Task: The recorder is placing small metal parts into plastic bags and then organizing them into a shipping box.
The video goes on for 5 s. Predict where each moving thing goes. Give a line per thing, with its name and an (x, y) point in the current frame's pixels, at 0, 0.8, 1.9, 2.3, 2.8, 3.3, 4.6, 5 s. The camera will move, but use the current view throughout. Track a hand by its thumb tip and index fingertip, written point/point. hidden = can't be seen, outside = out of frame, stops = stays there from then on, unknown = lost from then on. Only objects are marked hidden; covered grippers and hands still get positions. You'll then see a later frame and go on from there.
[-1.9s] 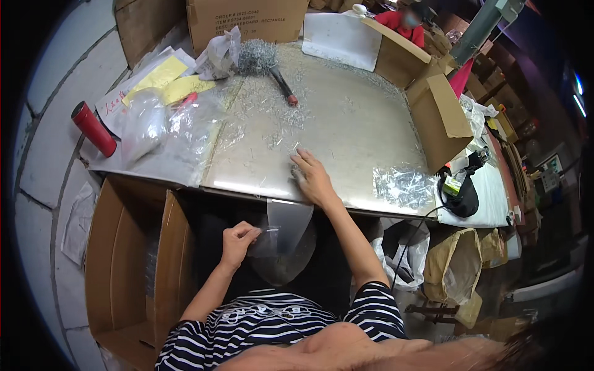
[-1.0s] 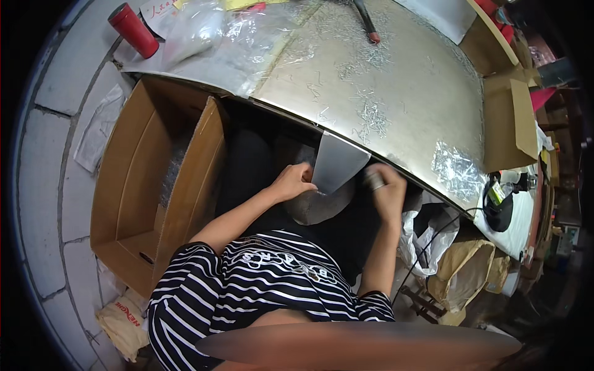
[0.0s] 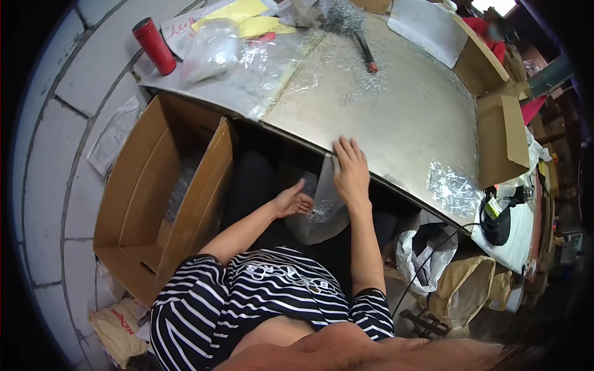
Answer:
small clear plastic bag: (318, 211) (313, 220) (341, 201) (441, 185) (441, 180) stops
small clear plastic bag: hidden hidden hidden hidden (260, 57) (284, 83) (323, 195) (323, 188)
left hand: (304, 184)/(315, 203) (318, 223)/(322, 212) (319, 200)/(324, 199) (320, 176)/(323, 177) (284, 68)/(272, 68) (299, 116)/(291, 95) (319, 180)/(316, 182) (313, 171)/(311, 174)
right hand: (340, 165)/(336, 145) (329, 214)/(323, 202) (359, 194)/(359, 192) (441, 189)/(448, 184) (388, 178)/(391, 169) (353, 132)/(352, 123) (335, 181)/(337, 184) (367, 171)/(374, 165)

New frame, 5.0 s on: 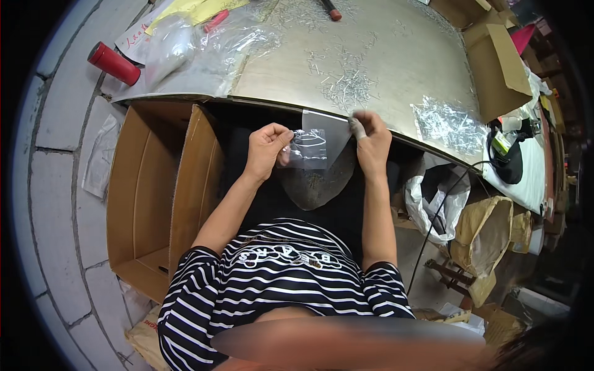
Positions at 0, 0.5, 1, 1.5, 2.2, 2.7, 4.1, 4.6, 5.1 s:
small clear plastic bag: (306, 148) (300, 174) (306, 190) (314, 168) (315, 167) (316, 179) (427, 116) stops
small clear plastic bag: hidden hidden hidden hidden hidden hidden hidden (251, 44) (271, 98)
bunch of small metal pins: (347, 88) (347, 88) (347, 88) (347, 88) (334, 81) (317, 177) hidden hidden hidden
bunch of small metal pins: hidden hidden hidden hidden hidden hidden hidden (363, 59) (344, 72)
left hand: (292, 133)/(291, 137) (296, 143)/(298, 138) (307, 173)/(308, 173) (310, 162)/(310, 151) (312, 151)/(322, 154) (294, 145)/(323, 164) (295, 154)/(305, 157) (271, 67)/(261, 51) (281, 110)/(280, 100)
right hand: (350, 121)/(356, 112) (318, 169)/(316, 163) (314, 186)/(310, 180) (365, 90)/(373, 80) (338, 89)/(341, 67) (357, 149)/(351, 132) (423, 124)/(426, 104) (364, 36)/(375, 31) (338, 74)/(338, 60)

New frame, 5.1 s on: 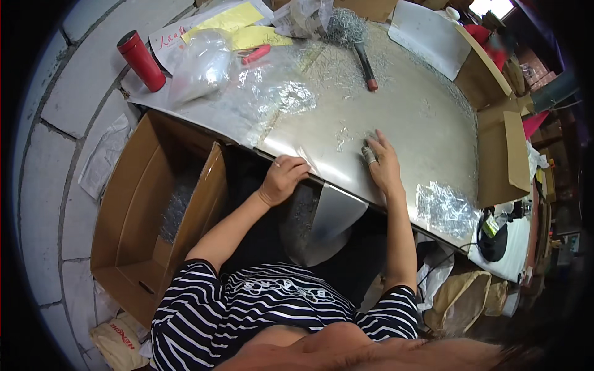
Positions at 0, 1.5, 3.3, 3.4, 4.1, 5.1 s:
small clear plastic bag: (299, 161) (315, 247) (306, 248) (315, 250) (427, 207) (431, 207)
bunch of small metal pins: (369, 148) (374, 162) hidden hidden hidden hidden
left hand: (305, 175)/(307, 167) (308, 236)/(304, 231) (312, 234)/(318, 241) (317, 229)/(324, 236) (298, 192)/(305, 193) (306, 173)/(308, 167)
right hand: (365, 152)/(368, 137) (342, 239)/(341, 234) (339, 235)/(338, 225) (334, 237)/(334, 225) (424, 217)/(428, 193) (359, 145)/(357, 129)

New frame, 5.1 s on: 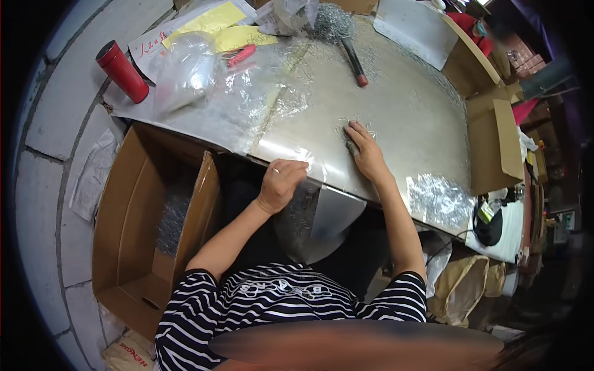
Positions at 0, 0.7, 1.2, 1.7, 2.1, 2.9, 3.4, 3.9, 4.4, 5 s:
small clear plastic bag: (305, 168) (314, 237) (299, 262) (316, 230) (313, 241) (316, 245) (314, 243) (310, 254) (338, 220) (423, 195)
bunch of small metal pins: (355, 132) (367, 156) (367, 156) (367, 156) (339, 221) (318, 244) hidden hidden hidden hidden
left hand: (301, 176)/(304, 169) (309, 221)/(314, 216) (305, 248)/(304, 246) (318, 222)/(316, 211) (291, 204)/(309, 229) (320, 244)/(323, 237) (305, 250)/(316, 239) (313, 248)/(317, 244) (305, 211)/(319, 212) (284, 87)/(262, 72)
right hand: (352, 142)/(349, 126) (327, 229)/(331, 230) (315, 257)/(315, 255) (384, 160)/(387, 145) (366, 220)/(364, 193) (342, 196)/(340, 183) (357, 228)/(348, 207) (329, 239)/(326, 230) (354, 213)/(355, 211) (361, 190)/(365, 178)

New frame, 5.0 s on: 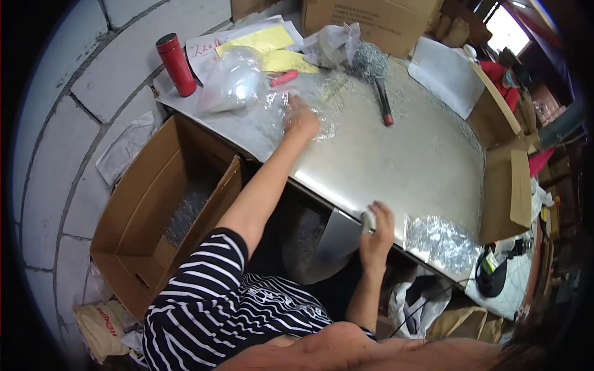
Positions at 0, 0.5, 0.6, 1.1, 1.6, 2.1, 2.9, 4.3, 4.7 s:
small clear plastic bag: (304, 121) (309, 120) (310, 121) (316, 131) (327, 155) (330, 179) (321, 179) (317, 260) (329, 257)
bunch of small metal pins: hidden hidden hidden (368, 106) (389, 170) (388, 176) stops
left hand: (322, 115)/(306, 97) (321, 143)/(316, 124) (320, 142)/(315, 127) (318, 149)/(315, 148) (322, 175)/(325, 165) (319, 193)/(324, 183) (323, 165)/(311, 142) (317, 168)/(318, 162) (329, 165)/(327, 147)
right hand: (372, 219)/(378, 209) (365, 196)/(364, 186) (367, 155)/(366, 147) (356, 105)/(359, 93) (379, 173)/(373, 153) (346, 199)/(352, 183) (361, 214)/(364, 215) (327, 249)/(326, 250) (340, 249)/(339, 250)

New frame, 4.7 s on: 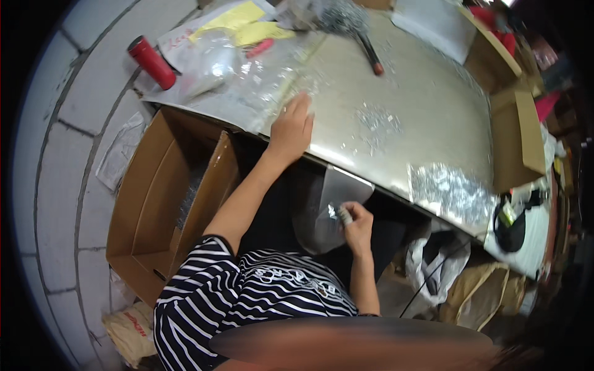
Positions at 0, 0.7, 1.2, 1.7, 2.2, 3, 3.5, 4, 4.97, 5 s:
small clear plastic bag: (329, 218) (321, 227) (314, 242) (327, 217) (321, 222) (322, 233) (322, 229) (316, 234) (392, 178) (391, 180)
bunch of small metal pins: (377, 126) (377, 126) (377, 126) (378, 120) (346, 165) (327, 222) (323, 227) hidden hidden hidden
left hand: (309, 121)/(304, 103) (319, 204)/(319, 204) (314, 228)/(310, 226) (326, 205)/(324, 198) (304, 190)/(318, 211) (324, 232)/(330, 221) (317, 231)/(324, 222) (323, 235)/(325, 228) (311, 208)/(312, 206) (310, 207)/(312, 205)
right hand: (340, 208)/(338, 209) (334, 219)/(334, 218) (327, 237)/(326, 235) (367, 136)/(367, 120) (351, 169)/(352, 151) (341, 225)/(338, 209) (345, 212)/(343, 191) (330, 232)/(323, 222) (402, 180)/(405, 182) (404, 179)/(407, 179)

